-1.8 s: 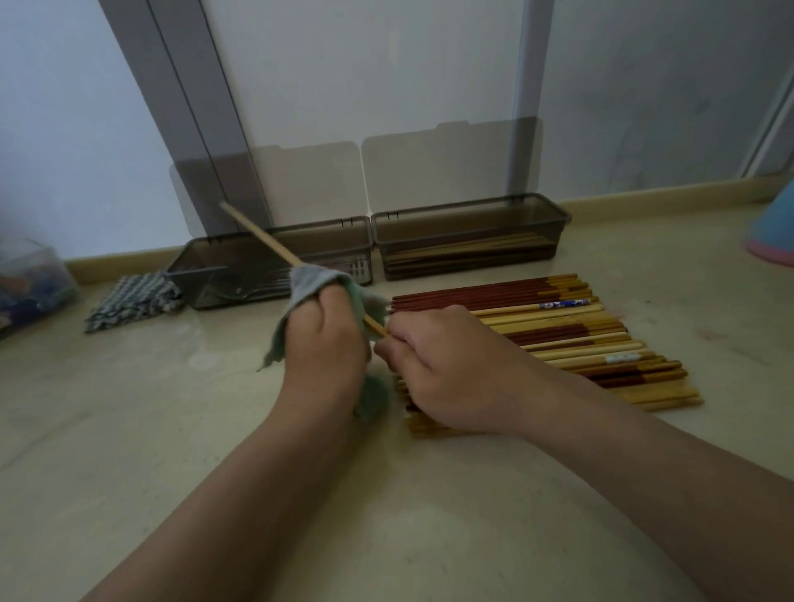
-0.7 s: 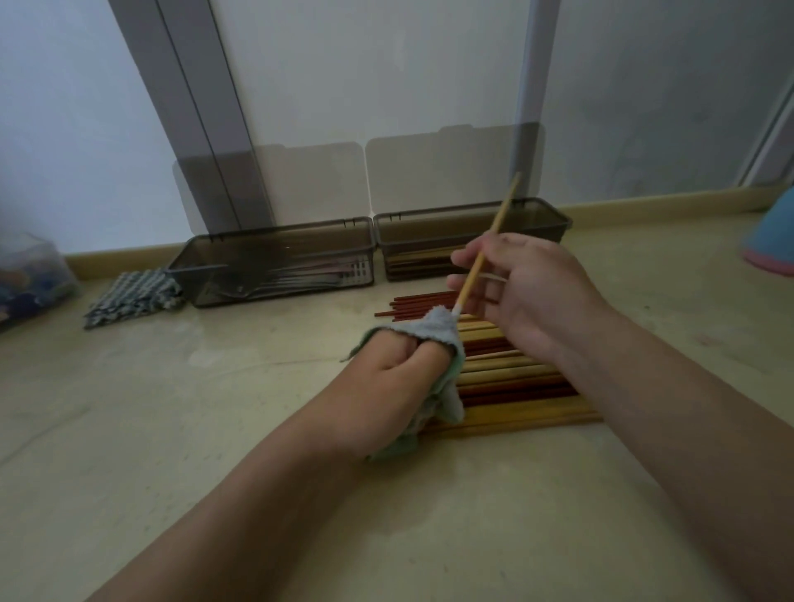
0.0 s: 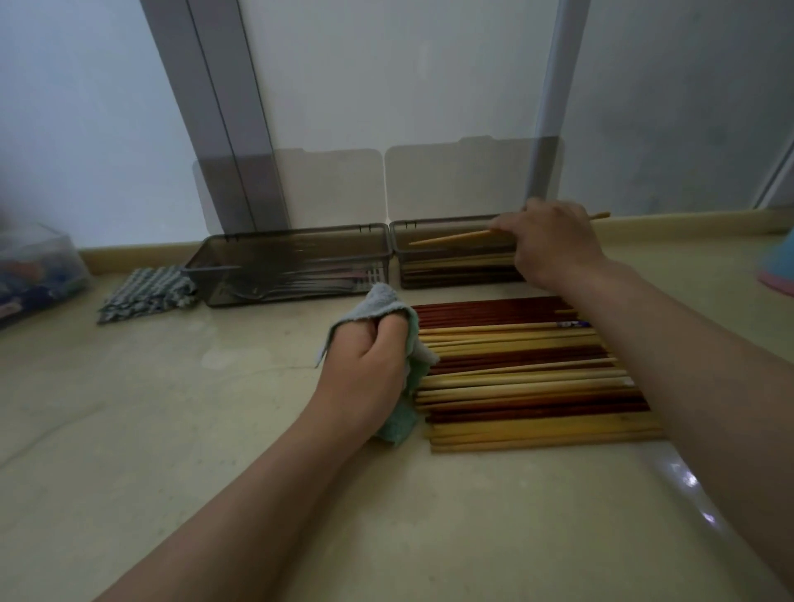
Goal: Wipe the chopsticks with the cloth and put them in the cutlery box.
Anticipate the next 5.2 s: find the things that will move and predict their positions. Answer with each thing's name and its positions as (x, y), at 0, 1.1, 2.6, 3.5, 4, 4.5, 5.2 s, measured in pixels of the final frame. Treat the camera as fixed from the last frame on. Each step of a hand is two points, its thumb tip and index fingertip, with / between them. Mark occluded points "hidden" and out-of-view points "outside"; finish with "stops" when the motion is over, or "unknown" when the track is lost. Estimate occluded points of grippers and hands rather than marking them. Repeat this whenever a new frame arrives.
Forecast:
grey-green cloth: (391, 333) (375, 324) (382, 325) (431, 346) (449, 368) (420, 343) (411, 343)
wooden chopstick with blue patterned end: (509, 328) (511, 335) (427, 341) (441, 369) (478, 329) (502, 285) hidden
left hand: (402, 307)/(444, 345) (380, 298)/(417, 336) (389, 298)/(416, 332) (455, 328)/(469, 364) (479, 351)/(474, 402) (437, 333)/(452, 384) (425, 333)/(433, 376)
right hand: (521, 239)/(486, 222) (494, 335)/(481, 336) (424, 337)/(417, 343) (447, 287)/(429, 319) (492, 266)/(475, 272) (494, 270)/(463, 244) (502, 261)/(470, 229)

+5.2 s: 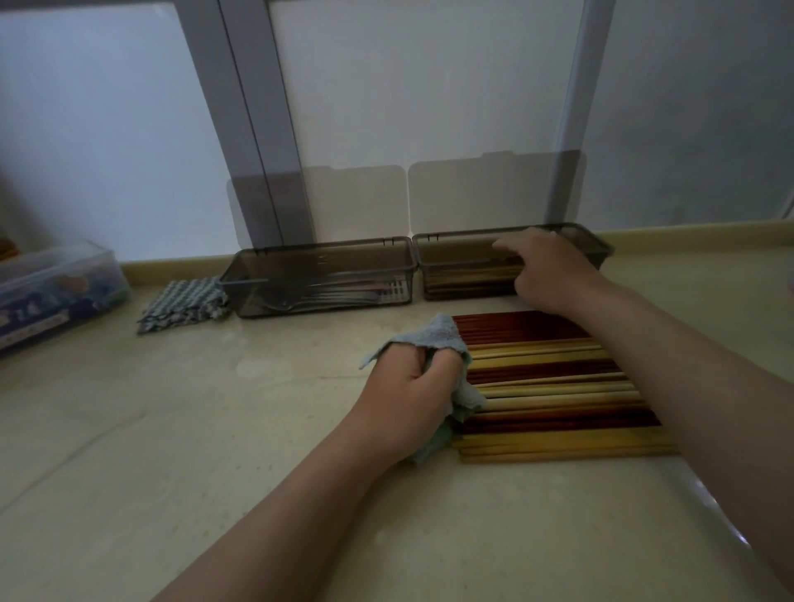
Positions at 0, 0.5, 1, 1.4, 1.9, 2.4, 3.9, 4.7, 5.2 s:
grey-green cloth: (440, 355) (430, 350) (428, 350) (419, 341) (406, 336) (373, 330) (461, 361) (443, 353) (424, 346)
dark red chopstick: hidden (545, 367) (553, 369) (517, 339) (490, 368) (430, 345) (535, 276) hidden hidden
left hand: (454, 346)/(462, 388) (434, 336)/(440, 369) (434, 335)/(441, 370) (417, 313)/(444, 342) (398, 302)/(422, 323) (358, 293)/(397, 303) (481, 342)/(501, 385) (453, 330)/(488, 387) (431, 317)/(467, 368)
right hand: (525, 273)/(493, 242) (524, 371)/(519, 364) (523, 375)/(518, 369) (504, 335)/(492, 340) (464, 365)/(462, 374) (471, 362)/(470, 399) (545, 270)/(518, 263) (555, 265)/(521, 255) (517, 363)/(513, 355)

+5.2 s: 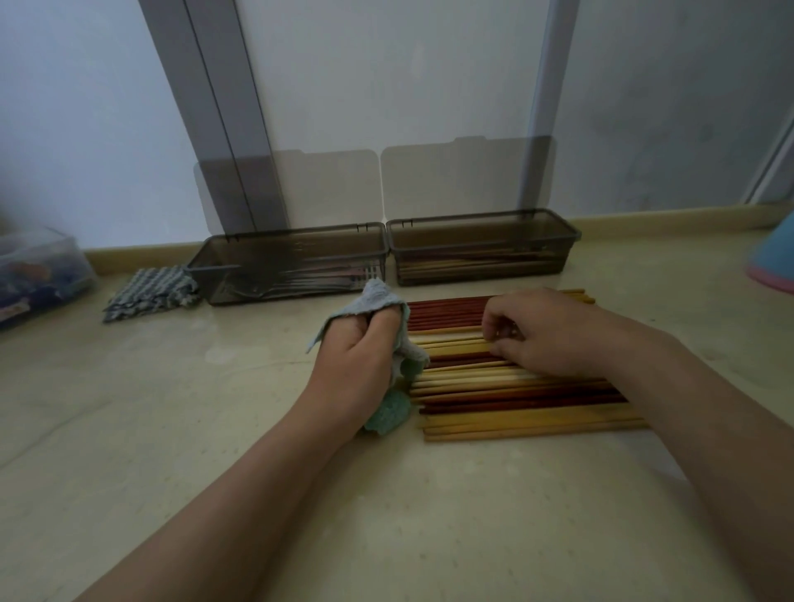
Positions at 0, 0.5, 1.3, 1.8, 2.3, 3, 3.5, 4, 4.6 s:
grey-green cloth: (387, 328) (382, 327) (359, 317) (364, 317) (365, 322) (441, 358) (428, 357) (429, 358) (425, 354)
yellow bamboo chopstick: (509, 341) (509, 328) (435, 363) (415, 353) (383, 319) (462, 318) (547, 253) (498, 224) hidden
left hand: (395, 299)/(427, 348) (386, 296)/(427, 337) (350, 282)/(384, 310) (366, 286)/(396, 316) (362, 290)/(389, 319) (463, 339)/(465, 391) (451, 338)/(447, 386) (447, 339)/(443, 381) (439, 334)/(434, 378)
right hand: (483, 345)/(480, 338) (480, 324)/(481, 325) (397, 352)/(410, 355) (389, 344)/(400, 348) (403, 333)/(408, 351) (472, 262)/(457, 284) (536, 223)/(515, 216) (503, 231)/(469, 223) (508, 252)/(480, 253)

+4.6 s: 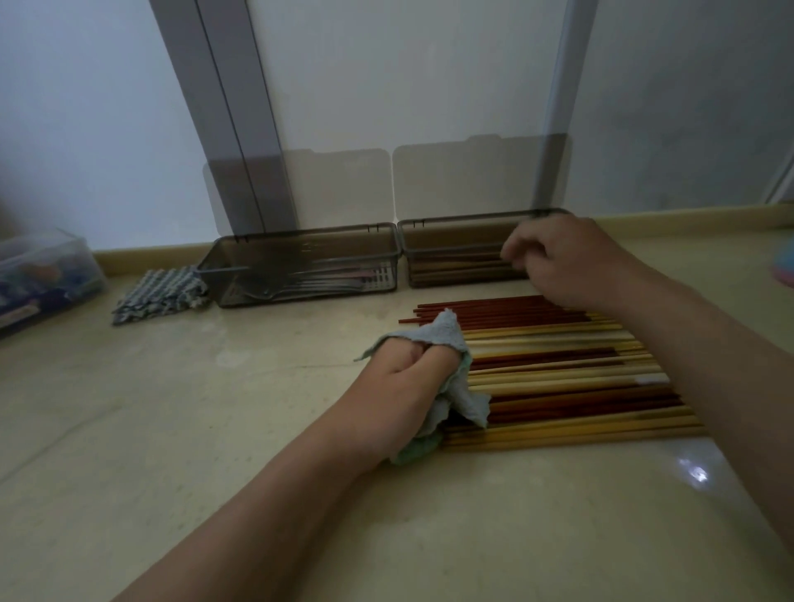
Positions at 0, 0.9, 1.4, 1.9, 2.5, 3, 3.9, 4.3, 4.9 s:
grey-green cloth: (444, 360) (378, 324) (391, 327) (382, 327) (450, 364) (422, 351) (402, 344) (402, 344) (374, 322)
pale bamboo chopstick: (531, 340) (500, 316) (431, 343) (379, 304) (459, 340) (545, 245) hidden hidden hidden
yellow bamboo chopstick: hidden (530, 333) (530, 333) (530, 333) (530, 333) (530, 333) (530, 333) (533, 343) (484, 332)
left hand: (459, 339)/(454, 385) (366, 281)/(396, 301) (397, 296)/(425, 330) (380, 288)/(410, 318) (479, 348)/(476, 387) (440, 319)/(440, 351) (417, 307)/(424, 337) (414, 310)/(420, 340) (368, 273)/(386, 295)
right hand: (526, 253)/(497, 255) (489, 308)/(488, 325) (423, 336)/(427, 350) (425, 342)/(430, 379) (474, 281)/(453, 299) (539, 225)/(512, 232) (525, 272)/(503, 275) (505, 337)/(509, 340) (463, 330)/(463, 340)

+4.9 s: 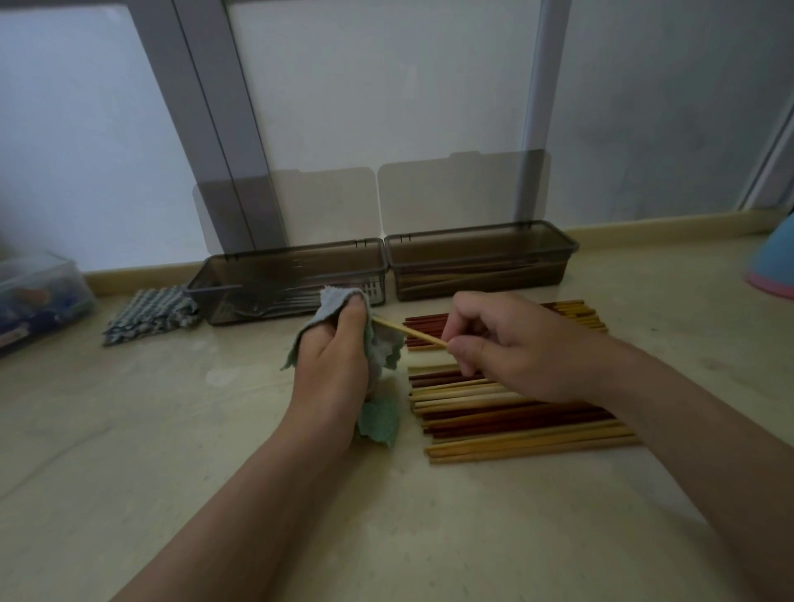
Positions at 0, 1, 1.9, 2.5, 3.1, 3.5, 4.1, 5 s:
grey-green cloth: (360, 338) (361, 332) (439, 378) (423, 368) (407, 362) (380, 348) (358, 336) (336, 329)
yellow bamboo chopstick: (457, 348) (362, 319) (455, 330) (493, 246) hidden hidden hidden hidden
golden brown wooden chopstick: (506, 339) (506, 339) (506, 339) (506, 339) (506, 339) (507, 343) (475, 332) (378, 345)
left hand: (352, 290)/(371, 311) (379, 304)/(403, 341) (465, 368)/(467, 402) (445, 350)/(437, 387) (426, 341)/(423, 383) (395, 322)/(401, 359) (348, 289)/(377, 308) (319, 288)/(356, 303)
right hand: (446, 343)/(446, 353) (405, 342)/(411, 377) (461, 283)/(444, 290) (487, 251)/(460, 247) (493, 257)/(472, 250) (490, 339)/(491, 343) (458, 326)/(456, 337) (406, 356)/(404, 379)

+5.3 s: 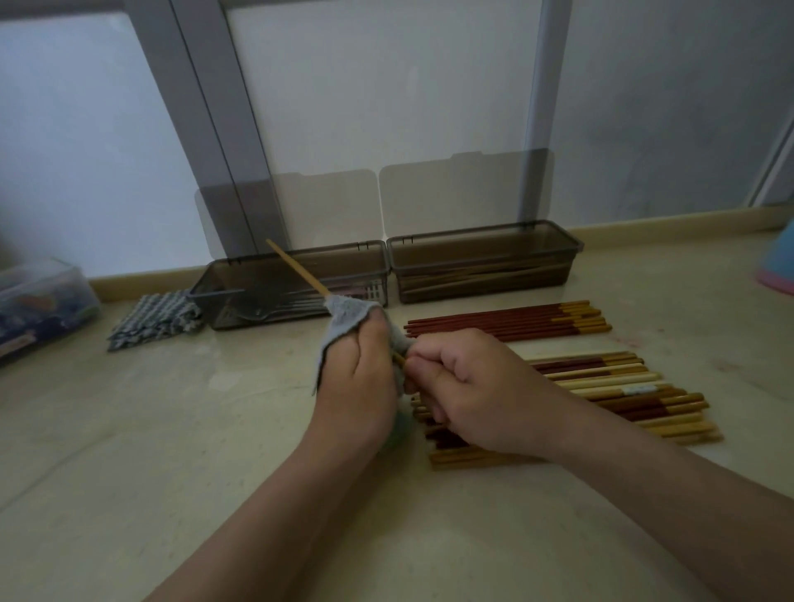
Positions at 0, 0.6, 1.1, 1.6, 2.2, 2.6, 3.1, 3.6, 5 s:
grey-green cloth: (362, 338) (445, 387) (444, 386) (432, 384) (389, 338) (320, 342) (333, 460) (341, 467) (357, 481)
golden brown wooden chopstick: (370, 333) (457, 357) (499, 302) (488, 240) hidden hidden hidden hidden hidden
dark red chopstick: hidden hidden hidden hidden hidden hidden (559, 428) (508, 429) (349, 429)
left hand: (374, 306)/(400, 337) (471, 372)/(474, 415) (463, 378)/(465, 423) (449, 365)/(446, 398) (375, 287)/(437, 313) (303, 335)/(335, 291) (330, 432)/(362, 415) (343, 436)/(371, 415) (366, 433)/(408, 464)
right hand: (400, 363)/(408, 401) (470, 281)/(450, 307) (519, 251)/(500, 249) (488, 252)/(452, 252) (561, 317)/(533, 312) (584, 421)/(553, 401) (571, 423)/(557, 421) (514, 424)/(491, 408) (420, 505)/(412, 558)

